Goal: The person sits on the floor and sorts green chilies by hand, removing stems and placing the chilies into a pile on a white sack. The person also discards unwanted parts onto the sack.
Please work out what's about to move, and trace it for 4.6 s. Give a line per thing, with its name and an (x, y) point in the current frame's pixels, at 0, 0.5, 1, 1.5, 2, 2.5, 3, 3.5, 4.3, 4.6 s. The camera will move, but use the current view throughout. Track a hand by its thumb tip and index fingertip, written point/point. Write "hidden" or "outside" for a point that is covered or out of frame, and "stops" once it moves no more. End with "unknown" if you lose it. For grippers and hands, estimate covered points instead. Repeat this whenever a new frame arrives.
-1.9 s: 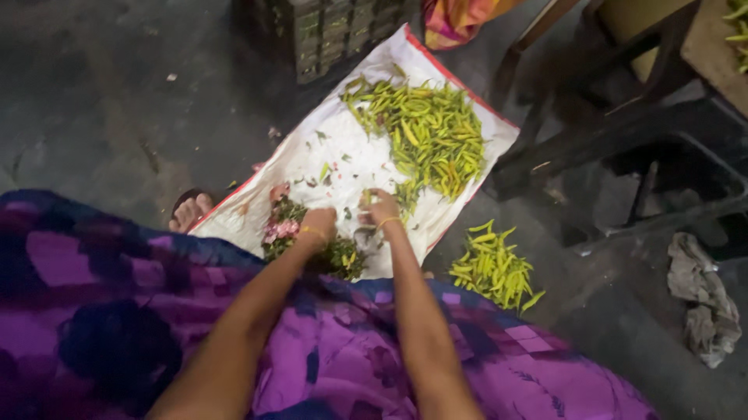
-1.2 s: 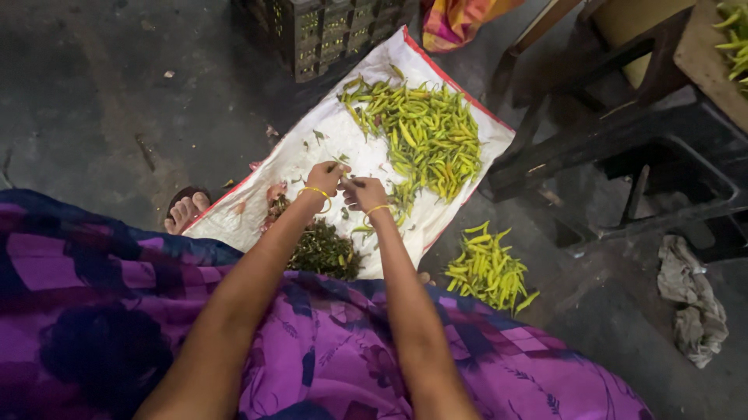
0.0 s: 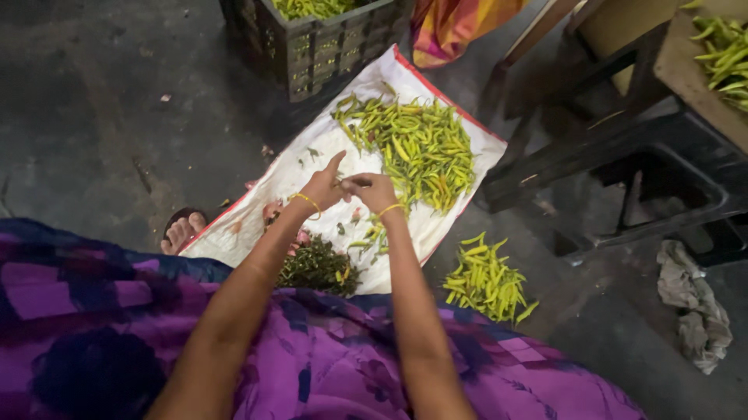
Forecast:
handful of green chilies: (339, 182) (346, 184) (339, 199) (332, 215) (332, 214) (332, 213) (294, 215) (319, 196) (360, 165) (403, 143)
slender green chili: (360, 244) (360, 244) (360, 244) (360, 244) (354, 243) (335, 211) hidden hidden hidden hidden
left hand: (350, 192)/(346, 148) (358, 190)/(359, 168) (339, 217)/(336, 218) (349, 201)/(347, 200) (351, 223)/(344, 217) (342, 195)/(344, 200) (298, 194)/(301, 195) (324, 205)/(320, 210) (379, 163)/(377, 171) (418, 146)/(422, 145)
right hand: (342, 181)/(342, 178) (348, 180)/(352, 179) (345, 208)/(349, 209) (364, 246)/(364, 243) (352, 242)/(355, 236) (330, 210)/(335, 214) (370, 228)/(364, 216) (359, 229)/(369, 222) (384, 166)/(387, 159) (430, 150)/(432, 127)

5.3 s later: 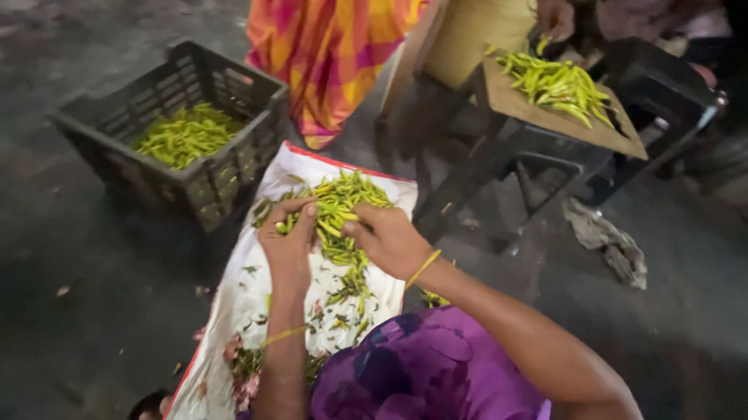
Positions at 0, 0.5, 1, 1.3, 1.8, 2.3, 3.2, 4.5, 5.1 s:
handful of green chilies: (288, 223) (308, 228) (315, 233) (318, 230) (319, 222) (313, 224) (242, 253) (263, 252) (282, 248)
left hand: (313, 207)/(315, 203) (328, 218)/(335, 218) (342, 226)/(336, 200) (343, 222)/(342, 212) (333, 215)/(336, 206) (308, 205)/(324, 208) (234, 236)/(238, 230) (265, 230)/(268, 231) (291, 229)/(294, 233)
right hand: (347, 226)/(358, 231) (348, 230)/(347, 215) (343, 212)/(342, 200) (343, 205)/(336, 200) (352, 219)/(341, 195) (347, 224)/(340, 225) (330, 301)/(337, 279) (325, 304)/(328, 282) (319, 289)/(322, 286)

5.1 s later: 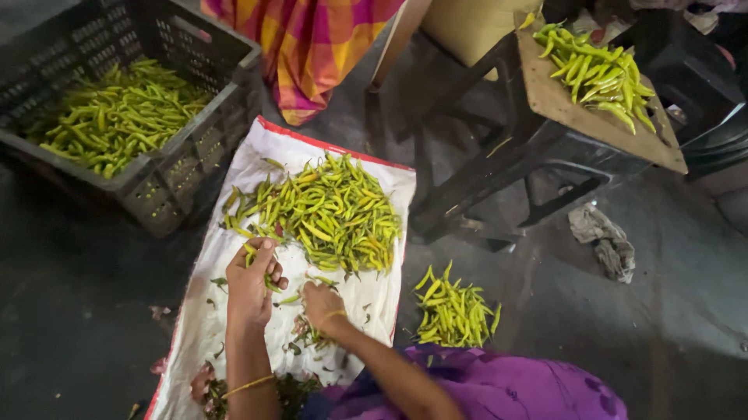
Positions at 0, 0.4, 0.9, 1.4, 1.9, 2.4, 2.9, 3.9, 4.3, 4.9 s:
handful of green chilies: (259, 266) (279, 250) (304, 253) (287, 260) (288, 266) (283, 264) (242, 282) (232, 272) (183, 295) (297, 271)
left hand: (270, 243)/(273, 245) (302, 245)/(307, 237) (332, 247)/(329, 235) (310, 256)/(312, 243) (299, 251)/(304, 249) (270, 239)/(281, 242) (244, 257)/(247, 257) (270, 257)/(265, 250) (210, 262)/(215, 270) (328, 264)/(324, 254)
right hand: (302, 295)/(305, 290) (328, 253)/(329, 242) (341, 262)/(347, 242) (342, 267)/(354, 266) (338, 273)/(355, 271) (337, 302)/(320, 293) (295, 287)/(298, 264) (249, 244)/(248, 215) (266, 275)/(264, 263) (344, 278)/(338, 262)

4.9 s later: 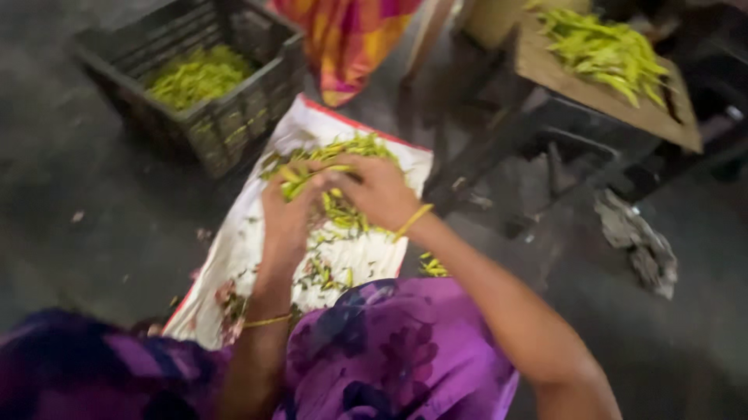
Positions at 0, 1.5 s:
handful of green chilies: (294, 181) (283, 198)
left hand: (320, 179)/(318, 172) (282, 188)/(300, 184)
right hand: (322, 177)/(323, 171) (308, 195)/(302, 204)

